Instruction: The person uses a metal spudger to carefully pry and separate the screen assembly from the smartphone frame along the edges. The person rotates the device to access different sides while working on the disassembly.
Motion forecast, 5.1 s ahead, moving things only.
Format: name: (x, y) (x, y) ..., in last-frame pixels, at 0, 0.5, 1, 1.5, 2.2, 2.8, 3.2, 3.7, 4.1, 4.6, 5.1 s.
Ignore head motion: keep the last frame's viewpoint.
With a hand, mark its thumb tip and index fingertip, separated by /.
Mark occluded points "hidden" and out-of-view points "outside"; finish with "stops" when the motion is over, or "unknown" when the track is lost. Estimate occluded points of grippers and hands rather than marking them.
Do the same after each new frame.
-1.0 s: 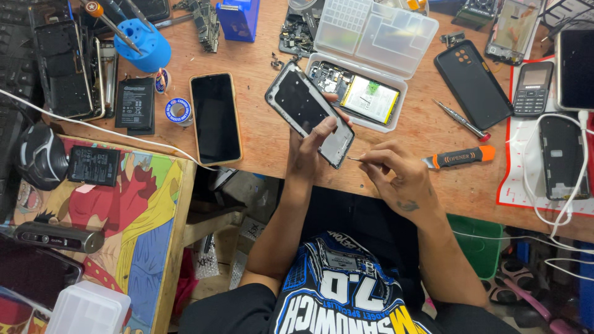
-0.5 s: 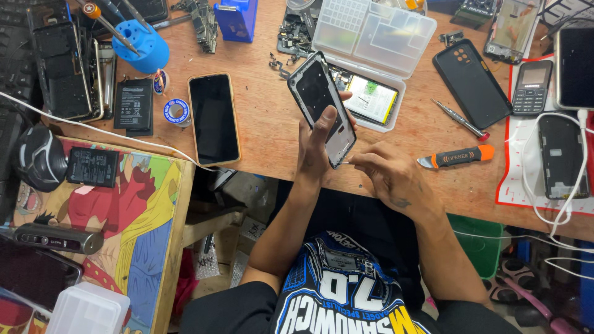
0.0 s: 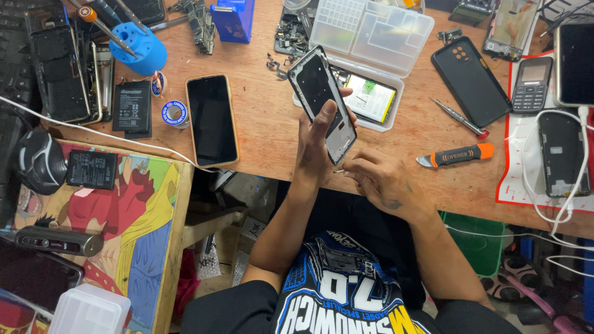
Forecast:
black and silver phone frame: (322, 106) (316, 106) (316, 106) (316, 152) (312, 162) (312, 162) (319, 171) (322, 174) (324, 175) (315, 159) (312, 158)
thin metal spudger: (356, 171) (372, 170) (374, 173) (392, 162) (417, 174) (380, 188) (378, 188) (377, 188) (378, 187) (374, 187) (371, 187)
left hand: (330, 102)/(349, 93) (322, 103)/(343, 91) (310, 106)/(344, 94) (358, 165)/(326, 123) (353, 186)/(329, 138) (353, 184)/(328, 138) (358, 188)/(328, 142) (360, 189)/(329, 147) (359, 191)/(332, 146) (349, 182)/(322, 135) (342, 180)/(317, 134)
right hand: (356, 177)/(347, 169) (359, 169)/(356, 164) (360, 172)/(357, 167) (375, 155)/(384, 147) (398, 156)/(380, 142) (365, 173)/(376, 179) (363, 174)/(375, 181) (364, 173)/(375, 179) (363, 171)/(373, 178) (357, 174)/(371, 179) (356, 176)/(369, 180)

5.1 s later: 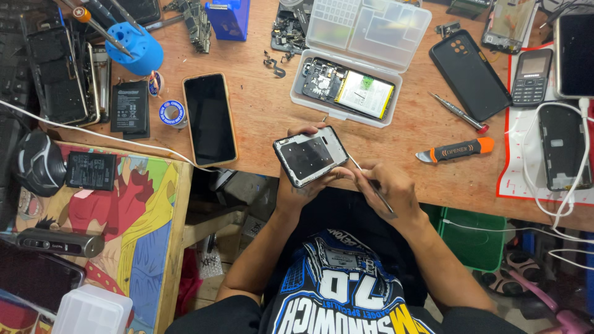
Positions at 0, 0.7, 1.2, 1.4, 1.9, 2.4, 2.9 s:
thin metal spudger: (371, 184) (367, 177) (366, 171) (372, 181) (369, 175) stops
left hand: (342, 177)/(316, 131) (343, 178)/(316, 134) (344, 179)/(315, 131) (348, 179)/(319, 132) (346, 177)/(318, 131) (351, 174)/(328, 134) (346, 176)/(319, 125)
right hand: (356, 173)/(369, 176) (352, 169)/(365, 172) (350, 162)/(360, 164) (355, 170)/(365, 170) (352, 165)/(364, 164) (353, 166)/(363, 167) (351, 165)/(357, 164)

